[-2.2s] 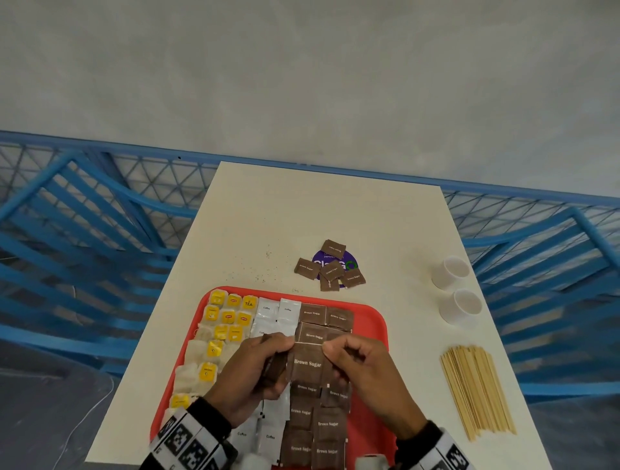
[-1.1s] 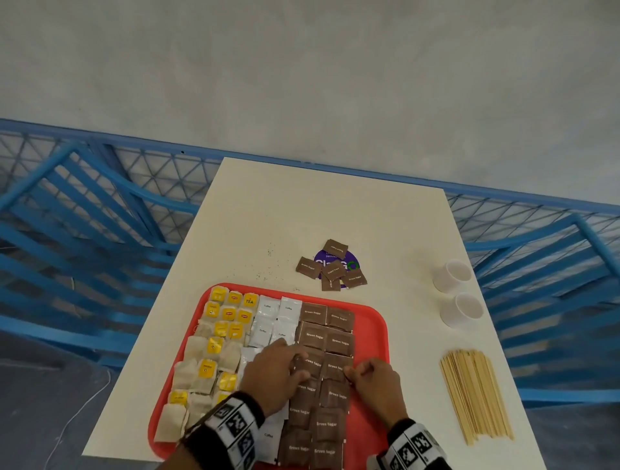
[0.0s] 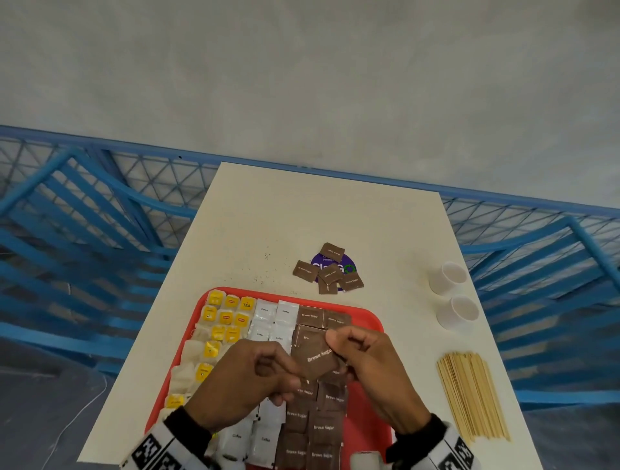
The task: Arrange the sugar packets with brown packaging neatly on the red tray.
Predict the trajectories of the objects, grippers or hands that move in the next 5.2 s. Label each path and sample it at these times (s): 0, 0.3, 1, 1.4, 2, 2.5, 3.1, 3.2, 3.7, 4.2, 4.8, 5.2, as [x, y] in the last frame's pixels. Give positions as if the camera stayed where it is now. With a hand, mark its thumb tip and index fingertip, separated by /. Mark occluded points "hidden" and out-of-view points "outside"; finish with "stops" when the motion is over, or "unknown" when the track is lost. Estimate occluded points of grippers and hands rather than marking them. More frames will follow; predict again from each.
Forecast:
bunch of brown sugar packets: [328, 271] [328, 271] [328, 271] [328, 271] [328, 271] [325, 268] [324, 267] [327, 267] [321, 271] [316, 273] [309, 263] [288, 319]
brown sugar packet: [317, 356] [304, 358] [322, 352] [305, 385] [307, 366] [307, 366] [307, 366] [307, 366] hidden hidden hidden hidden
left hand: [299, 384]/[295, 375] [297, 333]/[296, 359] [298, 318]/[297, 335] [286, 382]/[283, 388] [298, 361]/[295, 364] [289, 269]/[287, 271] [308, 274]/[301, 264] [312, 272]/[302, 266] [285, 259]/[291, 256] [269, 277]/[282, 274] [277, 261]/[288, 276] [282, 272]/[320, 305]
right hand: [328, 333]/[326, 350] [317, 336]/[319, 358] [332, 340]/[336, 361] [314, 387]/[322, 388] [337, 303]/[346, 313] [349, 284]/[351, 289] [328, 260]/[331, 254] [330, 257]/[334, 250] [321, 284]/[324, 278] [319, 290]/[322, 279] [305, 278]/[308, 266] [283, 328]/[290, 308]

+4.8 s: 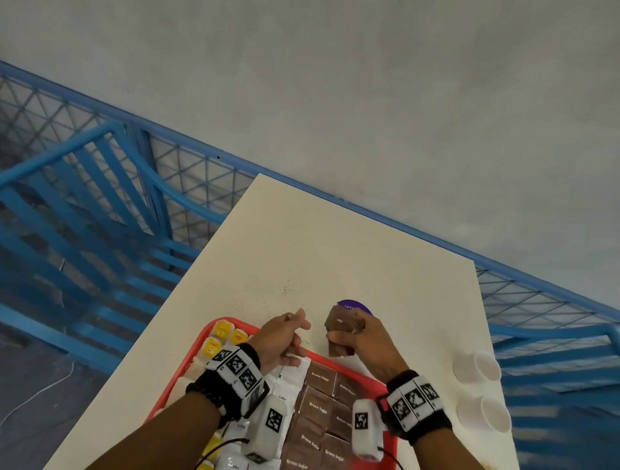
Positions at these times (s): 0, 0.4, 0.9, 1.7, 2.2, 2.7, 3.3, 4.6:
bunch of brown sugar packets: [342, 328] [314, 408] outside [328, 414] [318, 424] [257, 462] outside [280, 437]
brown sugar packet: hidden hidden hidden [349, 421] [345, 447] outside outside hidden
brown sugar packet: hidden hidden hidden hidden hidden hidden outside [323, 442]
left hand: [303, 310]/[310, 330] [316, 340]/[349, 390] outside [349, 410]/[352, 408] [349, 417]/[349, 428] [286, 438]/[284, 459] outside [313, 406]/[309, 423]
right hand: [329, 339]/[334, 324] [301, 408]/[311, 379] outside/[304, 455] [364, 416]/[360, 421] [364, 435]/[355, 447] outside outside outside

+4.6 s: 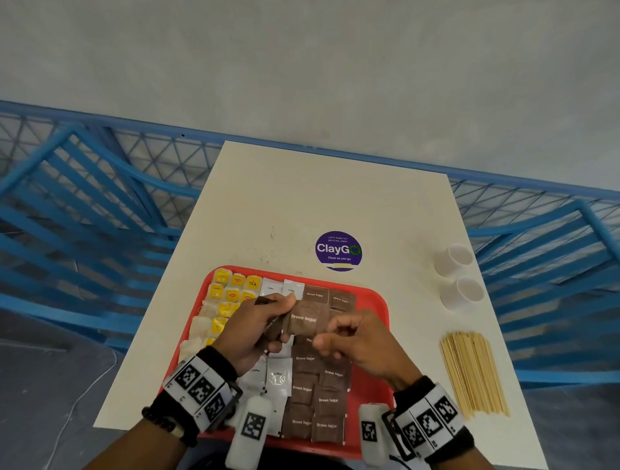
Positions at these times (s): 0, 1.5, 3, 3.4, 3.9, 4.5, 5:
bunch of brown sugar packets: [271, 320] [260, 380] [280, 356] [268, 377] [299, 352] [288, 332] [278, 318]
brown sugar packet: [308, 319] [307, 360] [307, 361] [307, 361] hidden hidden hidden
brown sugar packet: hidden hidden [334, 375] [336, 398] stops
brown sugar packet: hidden hidden hidden hidden hidden [314, 355] [313, 341]
left hand: [295, 296]/[296, 311] [274, 333]/[287, 368] [305, 341]/[303, 359] [293, 354]/[291, 380] [298, 302]/[323, 326] [315, 335]/[313, 339] [307, 317]/[303, 330]
right hand: [311, 339]/[319, 346] [333, 367]/[332, 375] [338, 368]/[337, 372] [342, 396]/[350, 392] [297, 356]/[315, 360] [318, 340]/[320, 345] [322, 332]/[328, 343]

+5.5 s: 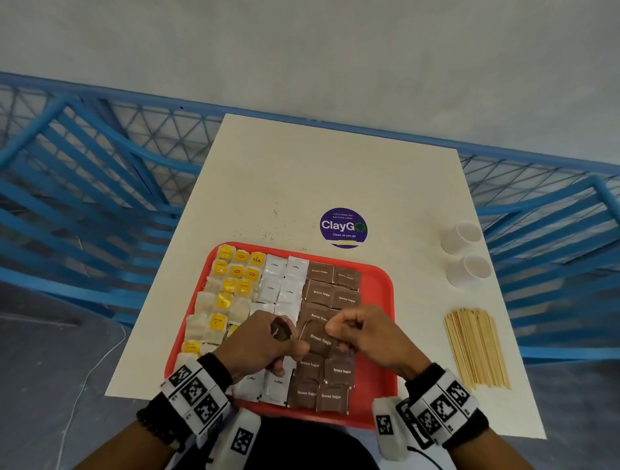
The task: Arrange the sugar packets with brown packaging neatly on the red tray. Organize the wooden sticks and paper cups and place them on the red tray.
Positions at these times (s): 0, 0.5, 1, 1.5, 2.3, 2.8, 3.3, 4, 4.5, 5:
bundle of wooden sticks: [477, 348] [477, 348] [477, 348] [477, 348] hidden hidden hidden [488, 338] [457, 338] [460, 341]
bunch of brown sugar packets: [281, 329] [253, 353] [279, 358] [281, 340] hidden hidden hidden hidden hidden hidden
brown sugar packet: [319, 337] [306, 362] [304, 364] [310, 363] [310, 363] [310, 363] [310, 363] hidden hidden hidden
brown sugar packet: hidden hidden hidden hidden [322, 310] [339, 349] [338, 369] [343, 368] stops
left hand: [309, 346]/[297, 350] [278, 362]/[267, 373] [290, 376]/[282, 376] [287, 295]/[316, 331] [316, 292]/[315, 305] [327, 314]/[318, 331] [313, 368]/[293, 372] [354, 340]/[337, 346] [367, 341]/[355, 349] [363, 317]/[353, 327]
right hand: [324, 328]/[323, 333] [313, 368]/[312, 372] [312, 366]/[317, 374] [309, 323]/[312, 325] [334, 302]/[335, 310] [347, 339]/[346, 341] [340, 385]/[352, 380] [454, 337]/[472, 335] [442, 349]/[454, 339] [437, 336]/[446, 344]

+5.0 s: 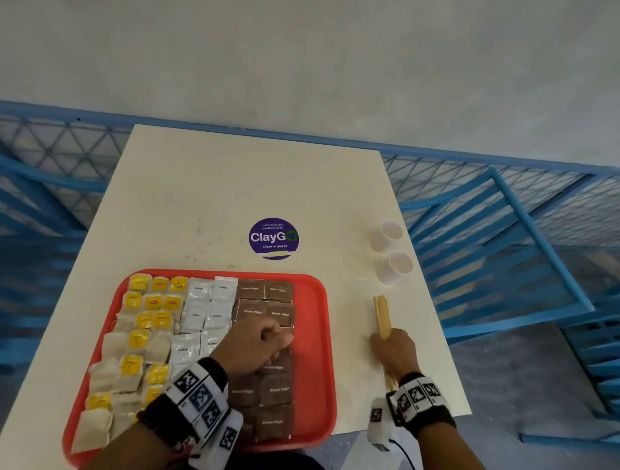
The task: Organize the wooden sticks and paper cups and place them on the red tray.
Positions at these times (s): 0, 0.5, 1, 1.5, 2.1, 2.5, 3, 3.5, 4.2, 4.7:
bundle of wooden sticks: [387, 339] [297, 311] [282, 307] [253, 315] [249, 326] [248, 334] [242, 337] [237, 338] [263, 320] [252, 330]
single wooden stick: hidden [391, 353] [391, 353] [382, 349] [371, 366] [360, 366] [351, 352] [339, 337] hidden hidden
left hand: [291, 333]/[282, 346] [302, 281]/[294, 271] [304, 283]/[321, 304] [261, 273]/[257, 288] [264, 280]/[262, 297] [265, 289]/[260, 307] [261, 293]/[256, 311] [262, 297]/[266, 309] [292, 300]/[294, 322] [222, 269]/[265, 291]
right hand: [371, 335]/[381, 341] [288, 325]/[287, 296] [290, 329]/[285, 303] [374, 355]/[384, 345] [388, 367]/[381, 347] [359, 358]/[376, 368] [351, 353]/[353, 355] [337, 327]/[338, 329] [256, 349]/[248, 338] [253, 337]/[242, 317]

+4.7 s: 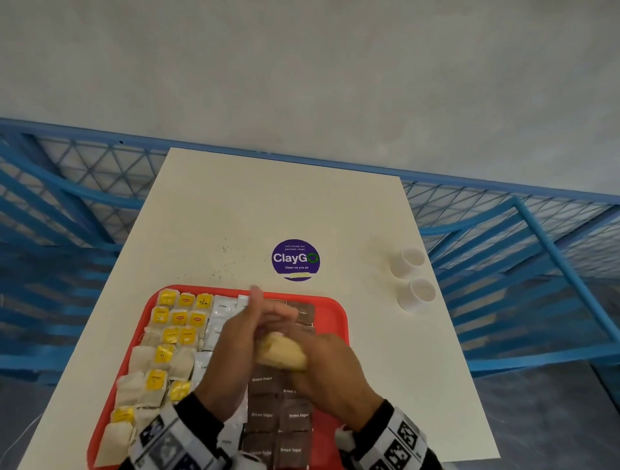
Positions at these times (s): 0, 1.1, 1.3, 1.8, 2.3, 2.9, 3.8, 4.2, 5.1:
red tray: [224, 376] [224, 376] [224, 376] [224, 376] [224, 376] [224, 376] [219, 300] [221, 299] [213, 294]
bundle of wooden sticks: [281, 352] [342, 391] [343, 371] [327, 372] [330, 376] [303, 294] stops
left hand: [256, 290]/[294, 314] [354, 317]/[348, 339] [328, 344]/[326, 360] [326, 366]/[323, 372] [328, 367]/[325, 375] [147, 364]/[146, 369] [103, 354]/[108, 359] [103, 353]/[106, 359] [348, 264]/[346, 269]
right hand: [280, 360]/[270, 339] [326, 393]/[320, 397] [334, 376]/[339, 377] [324, 378]/[334, 371] [338, 374]/[338, 364] [347, 428]/[362, 439] [317, 340]/[322, 348] [319, 339]/[323, 344] [401, 296]/[424, 280]

